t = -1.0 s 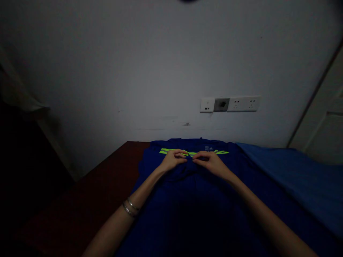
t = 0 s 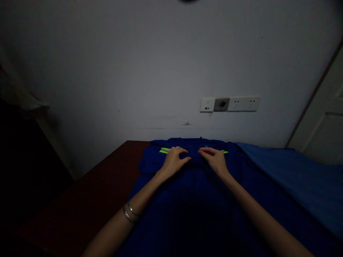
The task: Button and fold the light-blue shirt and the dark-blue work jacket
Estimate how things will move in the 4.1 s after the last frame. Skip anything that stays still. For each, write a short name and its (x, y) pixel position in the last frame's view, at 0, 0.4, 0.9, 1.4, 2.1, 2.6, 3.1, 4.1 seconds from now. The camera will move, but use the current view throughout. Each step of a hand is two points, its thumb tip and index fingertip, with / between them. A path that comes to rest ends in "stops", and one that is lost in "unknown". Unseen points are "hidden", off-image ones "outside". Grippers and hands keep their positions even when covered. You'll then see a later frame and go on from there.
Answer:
left hand: (191, 158)/(189, 154) (189, 158)/(189, 158) (186, 168)/(191, 165) (184, 155)/(187, 155) (185, 144)/(184, 139) (180, 149)/(178, 149) (176, 148)/(174, 146) (185, 153)/(185, 152)
right hand: (198, 150)/(198, 150) (196, 154)/(195, 154) (196, 156)/(195, 155) (195, 155)/(195, 153) (186, 156)/(187, 153) (202, 149)/(203, 148) (200, 151)/(200, 151) (190, 159)/(188, 155)

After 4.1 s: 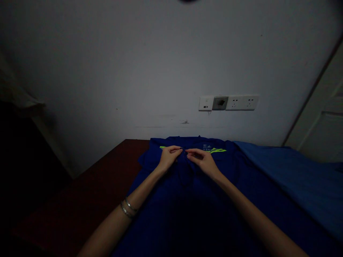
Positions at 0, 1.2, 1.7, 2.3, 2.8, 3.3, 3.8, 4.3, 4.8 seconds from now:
left hand: (183, 150)/(183, 150) (185, 150)/(186, 148) (188, 156)/(186, 149) (187, 157)/(186, 151) (183, 158)/(184, 152) stops
right hand: (188, 156)/(186, 152) (192, 153)/(189, 147) (190, 155)/(188, 149) (189, 155)/(189, 151) (184, 166)/(191, 156) (188, 162)/(193, 159) (191, 162)/(191, 161) (192, 162)/(188, 159) (191, 162)/(187, 159)

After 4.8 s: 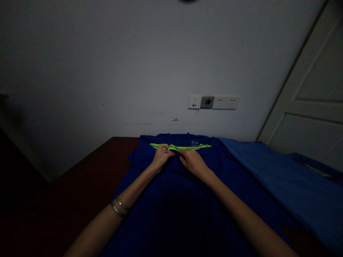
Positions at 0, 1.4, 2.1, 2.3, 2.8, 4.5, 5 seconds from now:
left hand: (175, 154)/(168, 149) (176, 152)/(176, 153) (174, 149)/(174, 151) (176, 153)/(175, 154) (175, 155)/(174, 155) unknown
right hand: (181, 157)/(177, 155) (178, 157)/(182, 160) (178, 155)/(184, 158) (179, 154)/(181, 157) (178, 153)/(183, 160) (186, 151)/(183, 152) (204, 148)/(199, 147)

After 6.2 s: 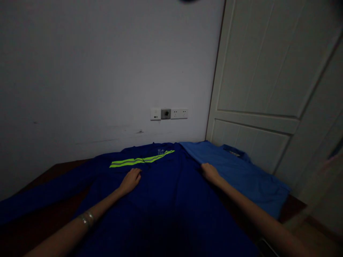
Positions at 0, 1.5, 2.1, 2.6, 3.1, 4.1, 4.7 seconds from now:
left hand: (140, 175)/(143, 173) (180, 162)/(179, 160) (195, 169)/(194, 167) (205, 180)/(205, 181) (188, 173)/(188, 171) (197, 141)/(197, 142) (186, 151)/(185, 153)
right hand: (205, 170)/(202, 170) (180, 143)/(176, 140) (203, 167)/(201, 179) (221, 162)/(215, 155) (229, 131)/(224, 131) (208, 140)/(202, 126) (203, 156)/(196, 150)

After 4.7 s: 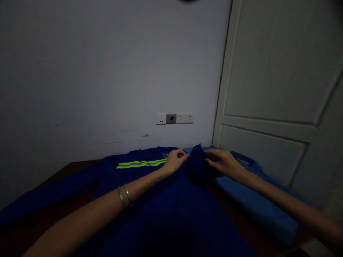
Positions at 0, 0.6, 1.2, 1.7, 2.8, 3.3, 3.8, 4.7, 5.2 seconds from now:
dark-blue work jacket with neon stripes: (155, 202) (153, 207) stops
left hand: (189, 156)/(188, 157) (172, 187)/(172, 190) (175, 183)/(176, 179) (169, 175)/(175, 173) (185, 188)/(190, 189) (186, 188)/(187, 185) (188, 184)/(186, 184) stops
right hand: (206, 161)/(199, 155) (180, 203)/(174, 193) (182, 187)/(178, 182) (205, 176)/(205, 174) (191, 182)/(189, 180) (189, 188)/(187, 183) (189, 185)/(187, 185) (193, 183)/(193, 185) (192, 185)/(193, 189)

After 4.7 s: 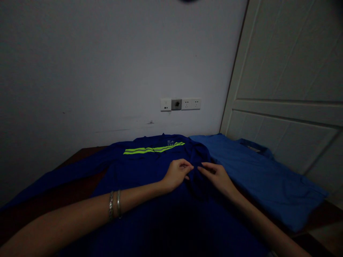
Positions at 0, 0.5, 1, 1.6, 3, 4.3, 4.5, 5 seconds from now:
left hand: (195, 167)/(193, 169) (194, 167)/(193, 169) (194, 168)/(193, 169) (194, 168)/(190, 167) (131, 141)/(131, 141) (102, 177)/(97, 182) (107, 176)/(104, 184) (102, 178)/(99, 185)
right hand: (198, 168)/(198, 170) (197, 169)/(198, 174) (196, 168)/(194, 168) (195, 171)/(193, 169) (217, 144)/(213, 141) (207, 173)/(211, 174) (209, 173)/(211, 174) (216, 173)/(219, 175)

